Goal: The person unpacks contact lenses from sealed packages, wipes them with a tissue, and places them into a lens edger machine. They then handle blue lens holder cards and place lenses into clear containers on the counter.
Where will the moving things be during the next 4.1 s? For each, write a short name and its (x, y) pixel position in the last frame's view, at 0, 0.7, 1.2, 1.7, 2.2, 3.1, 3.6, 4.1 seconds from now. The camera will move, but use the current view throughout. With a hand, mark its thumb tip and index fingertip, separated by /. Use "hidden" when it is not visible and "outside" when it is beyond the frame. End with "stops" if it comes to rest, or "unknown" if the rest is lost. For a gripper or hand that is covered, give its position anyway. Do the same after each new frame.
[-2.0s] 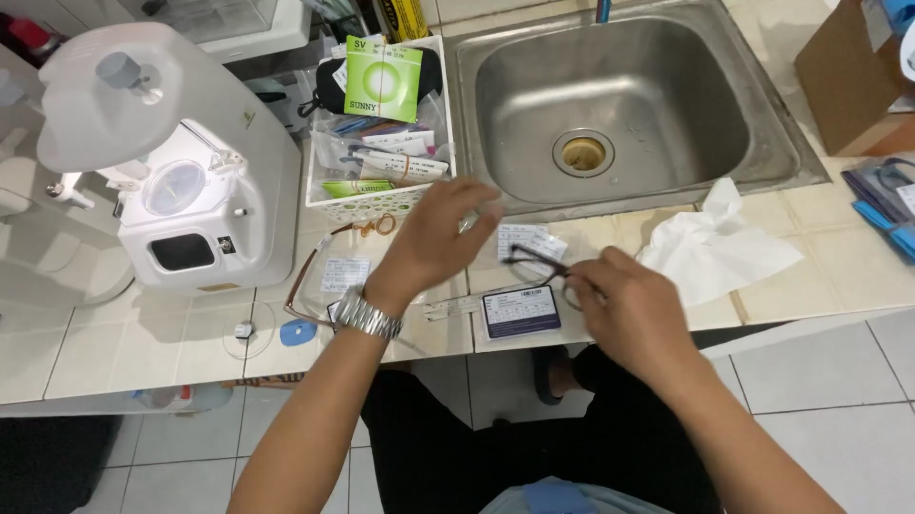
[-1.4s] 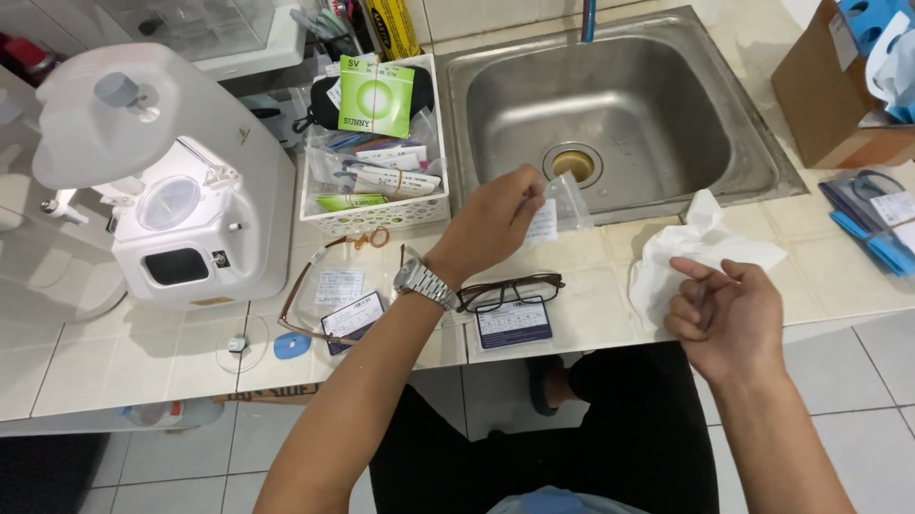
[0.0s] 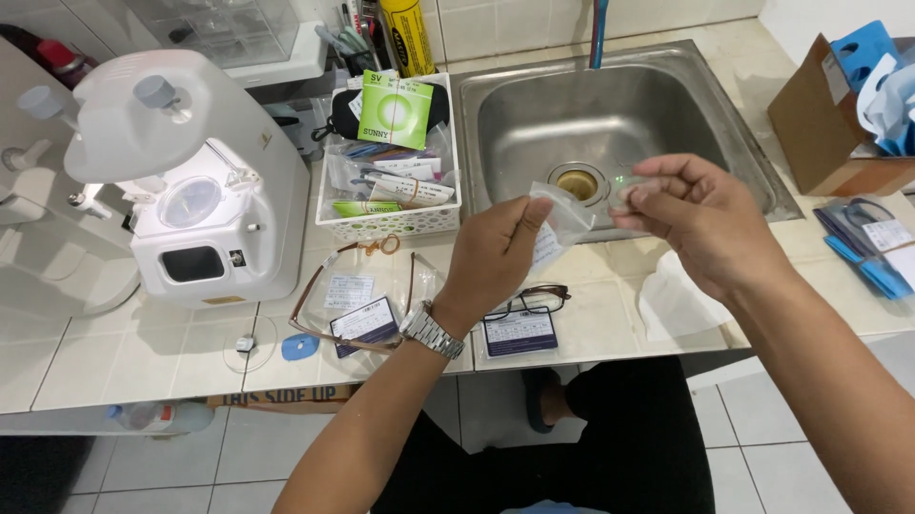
clear zip bag with label: (555, 226) (550, 229) (555, 199) (537, 251) (557, 274) hidden hidden hidden
small clear loose lens: (626, 196) (572, 176) hidden hidden hidden hidden hidden hidden
left hand: (545, 207)/(519, 248) (534, 191)/(566, 188) (550, 205)/(563, 179) (504, 255)/(500, 253) (638, 288)/(641, 270) outside outside outside
right hand: (636, 196)/(635, 174) (579, 184)/(559, 148) (596, 144)/(613, 149) (588, 257)/(592, 256) (773, 344)/(752, 330) outside outside outside

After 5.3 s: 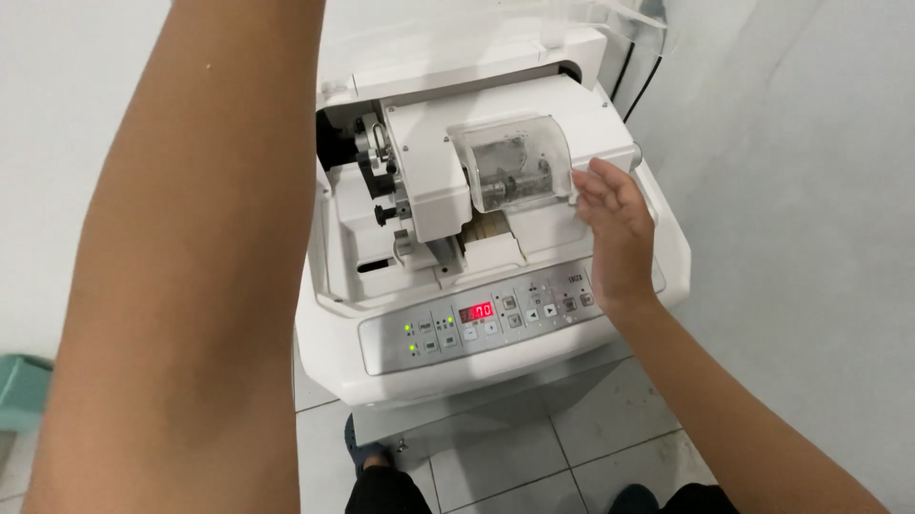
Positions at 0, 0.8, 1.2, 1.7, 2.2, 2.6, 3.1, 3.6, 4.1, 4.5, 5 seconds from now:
large clear edger lid: hidden outside (364, 49) (364, 49) (364, 49) (364, 49) (364, 49) hidden hidden hidden hidden
small clear chamber cover: (515, 164) (515, 164) (497, 78) (495, 72) (497, 92) (497, 92) (497, 92) hidden hidden hidden hidden
edged clear spectacle lens: hidden (515, 190) (520, 189) (581, 252) (619, 321) (585, 335) (480, 408) outside outside outside outside
small lens block with black pad: hidden hidden hidden (581, 252) (619, 321) (587, 336) (481, 410) outside outside outside outside
right hand: (583, 207)/(594, 160) (514, 198)/(517, 203) (520, 193)/(521, 200) (599, 257)/(600, 269) (623, 328)/(628, 295) (581, 347)/(600, 313) (480, 416)/(495, 389) outside outside outside outside

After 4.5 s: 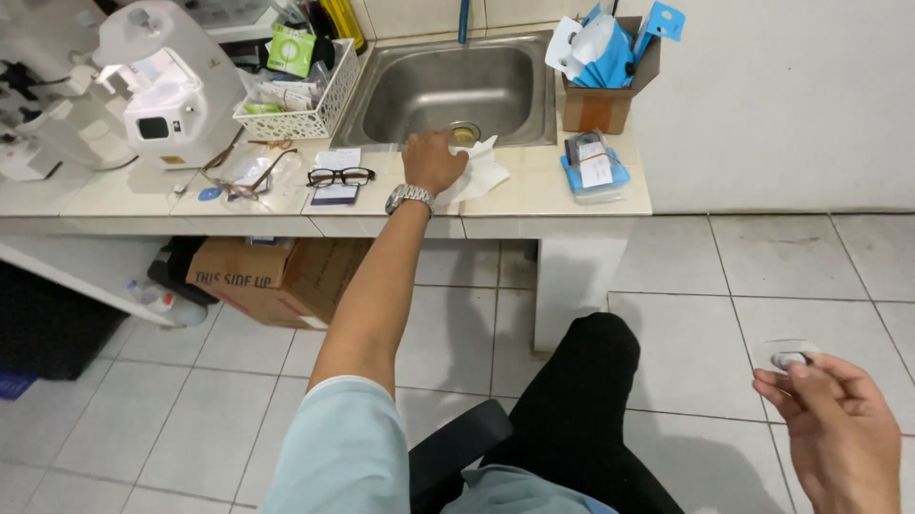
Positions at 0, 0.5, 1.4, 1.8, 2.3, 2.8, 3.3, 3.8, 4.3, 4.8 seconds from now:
white tissue: (475, 170) (467, 208) (164, 239) (189, 223) (178, 195) (79, 124) (201, 161) (322, 154) (322, 127) (322, 127)
edged clear spectacle lens: (789, 357) (498, 236) (238, 224) (229, 211) (223, 197) (145, 139) (216, 123) (206, 117) (230, 168) (293, 196)
small lens block with black pad: (789, 360) (498, 237) (313, 222) (228, 215) (222, 200) (144, 140) (216, 127) (207, 117) (230, 170) (292, 198)
left hand: (462, 153)/(457, 135) (457, 196)/(463, 179) (191, 217)/(201, 215) (201, 211)/(215, 207) (191, 197)/(191, 191) (147, 147)/(139, 149) (162, 115)/(176, 115) (206, 121)/(209, 122) (224, 176)/(232, 170) (236, 179)/(237, 177)
right hand: (798, 369)/(814, 363) (505, 247)/(510, 234) (274, 239)/(280, 229) (235, 220)/(238, 222) (249, 217)/(255, 203) (157, 140)/(139, 119) (244, 157)/(267, 148) (359, 172)/(376, 160) (315, 191)/(330, 169) (293, 200)/(301, 191)

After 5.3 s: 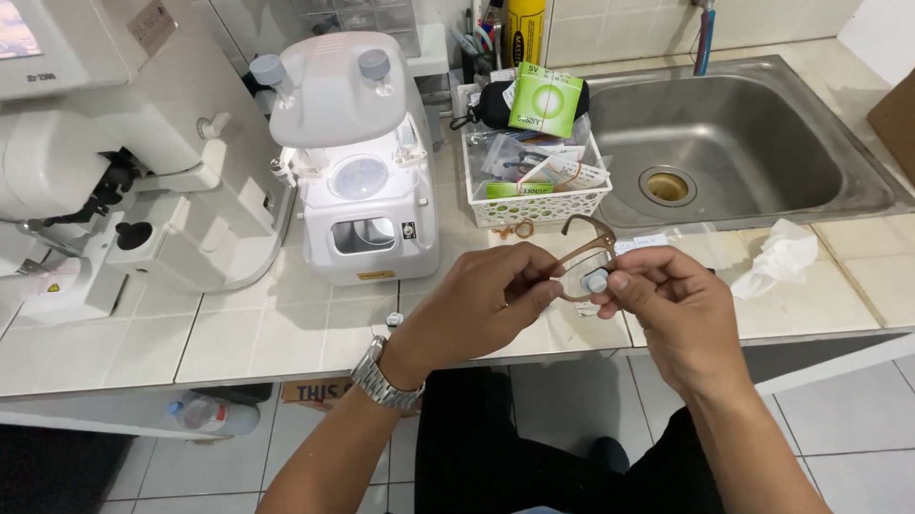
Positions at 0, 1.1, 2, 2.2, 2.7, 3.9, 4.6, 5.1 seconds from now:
edged clear spectacle lens: (592, 280) (599, 297) (603, 306) (605, 308) (598, 296) (582, 290) (590, 302) (599, 314)
small lens block with black pad: (595, 281) (602, 298) (604, 307) (609, 309) (599, 297) (583, 292) (591, 305) (599, 317)
brown eyeglass frame: (568, 271) (578, 290) (582, 296) (584, 298) (576, 291) (562, 290) (564, 302) (566, 317)
left hand: (551, 286)/(553, 280) (566, 308)/(573, 304) (571, 319)/(559, 321) (575, 322)/(564, 320) (571, 309)/(561, 312) (556, 305)/(559, 317) (546, 302)/(554, 309) (553, 318)/(560, 324)
right hand: (614, 281)/(617, 261) (631, 288)/(610, 279) (627, 308)/(630, 309) (627, 309)/(628, 313) (618, 306)/(614, 305) (596, 304)/(585, 296) (611, 311)/(610, 300) (626, 333)/(621, 316)

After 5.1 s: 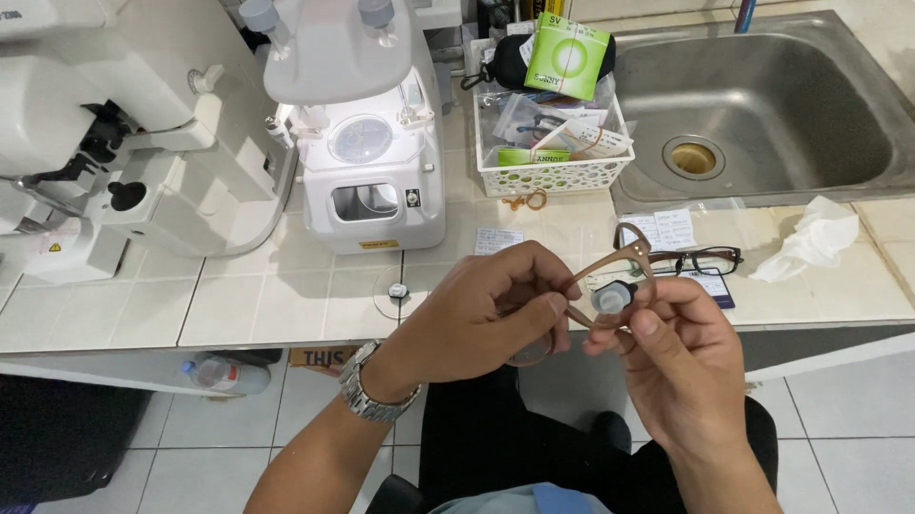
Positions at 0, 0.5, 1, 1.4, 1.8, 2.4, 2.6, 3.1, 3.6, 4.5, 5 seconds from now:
edged clear spectacle lens: (612, 296) (634, 343) (634, 388) (642, 398) (643, 399) (657, 399) (664, 403) (667, 308) (665, 328) (494, 398) (424, 351)
small lens block with black pad: (612, 298) (634, 351) (634, 387) (640, 398) (642, 397) (656, 398) (662, 402) (671, 312) (668, 334) (495, 402) (423, 353)
brown eyeglass frame: (576, 297) (589, 336) (589, 352) (597, 362) (598, 359) (611, 359) (613, 363) (612, 315) (611, 323) (472, 412) (424, 387)
left hand: (562, 299)/(569, 305) (573, 347)/(587, 333) (593, 380)/(582, 382) (610, 396)/(600, 394) (606, 390)/(596, 396) (618, 387)/(614, 384) (612, 387)/(617, 379) (614, 332)/(615, 298) (609, 337)/(620, 304) (475, 428)/(497, 401) (409, 360)/(442, 361)
right hand: (640, 317)/(636, 297) (655, 350)/(644, 326) (641, 375)/(647, 364) (665, 394)/(635, 362) (666, 376)/(691, 346) (671, 370)/(697, 357) (683, 388)/(685, 373) (691, 345)/(683, 336) (699, 354)/(683, 335) (529, 397)/(513, 397) (656, 98)/(633, 94)

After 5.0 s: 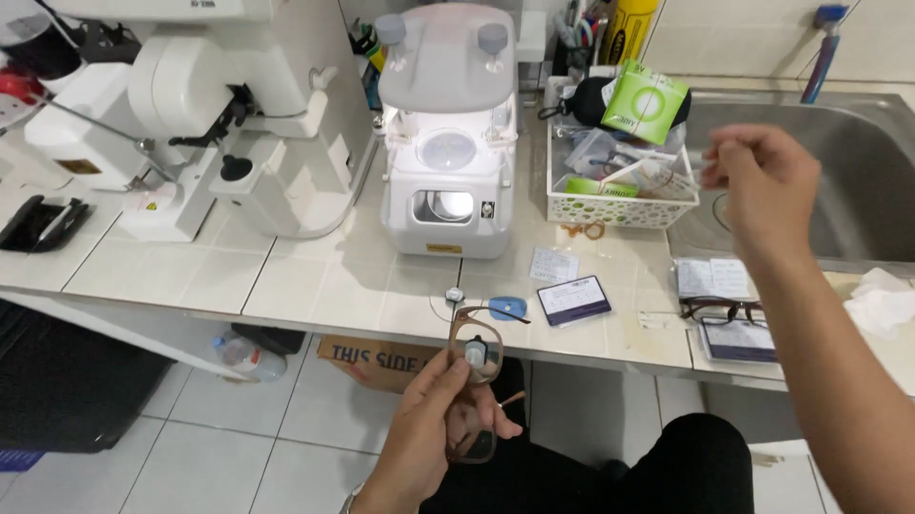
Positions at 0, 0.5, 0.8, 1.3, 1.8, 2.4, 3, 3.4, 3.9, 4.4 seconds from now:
edged clear spectacle lens: (478, 351) (532, 220) (521, 211) (547, 250) (573, 324) (611, 369) (616, 363) (617, 370) (637, 367) (620, 316)
small lens block with black pad: (476, 353) (532, 220) (521, 212) (547, 251) (573, 324) (613, 358) (617, 359) (616, 360) (721, 348) (734, 388)
brown eyeglass frame: (473, 385) (525, 259) (513, 249) (537, 285) (560, 356) (594, 395) (599, 392) (602, 412) (599, 379) (585, 297)
metal pliers: hidden (606, 42) (644, 26) (857, 364) outside (641, 360) (639, 364) (642, 369) (742, 398) (728, 450)
left hand: (463, 357)/(493, 364) (516, 237)/(549, 240) (507, 224)/(539, 229) (534, 268)/(559, 283) (556, 345)/(581, 360) (598, 392)/(609, 419) (605, 384)/(622, 397) (630, 398)/(635, 392) (628, 388)/(660, 360) (625, 335)/(630, 298)
right hand: (727, 149)/(706, 143) (598, 52)/(616, 34) outside (880, 393)/(813, 359) outside (681, 373)/(649, 321) (686, 369)/(646, 329) (696, 365)/(654, 339) (699, 387)/(710, 440) (705, 426)/(682, 401)

